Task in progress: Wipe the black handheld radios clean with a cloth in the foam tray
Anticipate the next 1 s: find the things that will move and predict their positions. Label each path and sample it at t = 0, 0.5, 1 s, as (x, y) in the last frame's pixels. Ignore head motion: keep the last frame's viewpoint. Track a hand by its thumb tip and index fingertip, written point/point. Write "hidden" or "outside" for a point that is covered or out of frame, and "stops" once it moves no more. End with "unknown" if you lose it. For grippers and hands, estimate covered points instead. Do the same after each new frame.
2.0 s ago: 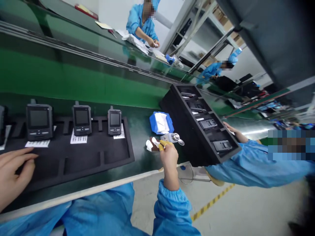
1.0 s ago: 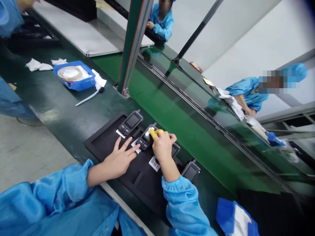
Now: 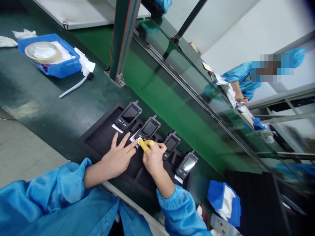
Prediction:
small white wiping cloth: (140, 141) (134, 112) (123, 121)
left hand: (128, 155)/(134, 155) (124, 157)/(127, 159) (112, 145)/(114, 144)
right hand: (149, 151)/(142, 147) (142, 122)/(136, 119) (131, 129)/(125, 126)

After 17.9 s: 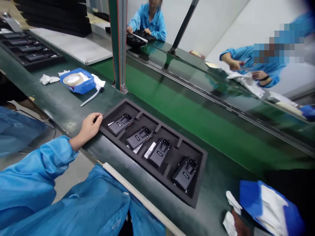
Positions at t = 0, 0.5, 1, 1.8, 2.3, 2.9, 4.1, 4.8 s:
black handheld radio: (186, 174) (186, 174) (186, 174) (186, 174) (186, 174) (186, 174) (187, 147) (183, 146)
black handheld radio: (160, 153) (160, 153) (160, 153) (160, 153) (160, 153) (163, 134) (170, 134) (168, 136)
left hand: (101, 116)/(102, 116) (108, 112)/(105, 106) (112, 112)/(109, 105) (112, 107)/(111, 101) (162, 143)/(164, 130) (162, 139)/(161, 123) (169, 143)/(168, 137) (165, 151)/(163, 129)

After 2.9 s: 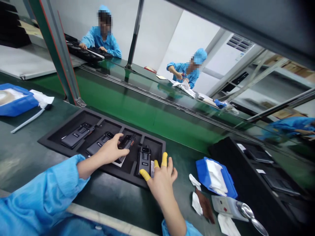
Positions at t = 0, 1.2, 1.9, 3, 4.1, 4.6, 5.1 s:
black handheld radio: (144, 161) (148, 153) (146, 153) (152, 162) (153, 154) (148, 156) (158, 147)
black handheld radio: (124, 146) (126, 146) (128, 148) (116, 157) (122, 147) (120, 148) (129, 134)
left hand: (127, 150)/(125, 134) (130, 153)/(132, 148) (130, 163)/(127, 140) (113, 137)/(125, 143) (125, 161)/(122, 134) (122, 155)/(123, 137) (132, 150)/(129, 123)
right hand: (144, 170)/(153, 164) (149, 157)/(152, 145) (139, 162)/(151, 149) (159, 156)/(149, 156) (147, 160)/(155, 152) (144, 163)/(152, 155) (157, 148)/(164, 140)

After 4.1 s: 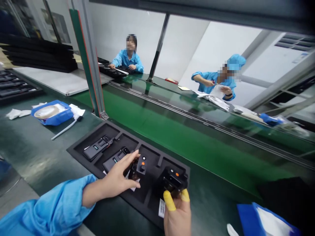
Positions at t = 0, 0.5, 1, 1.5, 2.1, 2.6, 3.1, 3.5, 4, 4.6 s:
black handheld radio: (173, 182) (167, 182) (180, 173) (178, 173) stops
black handheld radio: (138, 167) (136, 167) (147, 152) (154, 152) (154, 158) stops
black handheld radio: (116, 159) (116, 159) (116, 159) (116, 159) (116, 159) (116, 159) (106, 162) (102, 160) (128, 162) (126, 166)
black handheld radio: (97, 147) (97, 147) (97, 147) (97, 147) (104, 149) (96, 142) (94, 145) (91, 145) (106, 155) (104, 157)
left hand: (140, 185)/(139, 151) (137, 177)/(140, 155) (148, 172)/(148, 139) (154, 157)/(153, 137) (110, 157)/(104, 143) (101, 135)/(107, 139) (101, 155)/(107, 141) (99, 154)/(105, 142) (107, 166)/(114, 140) (108, 164)/(113, 142)
right hand: (166, 190)/(177, 179) (161, 192)/(172, 182) (179, 177)/(189, 165) unknown

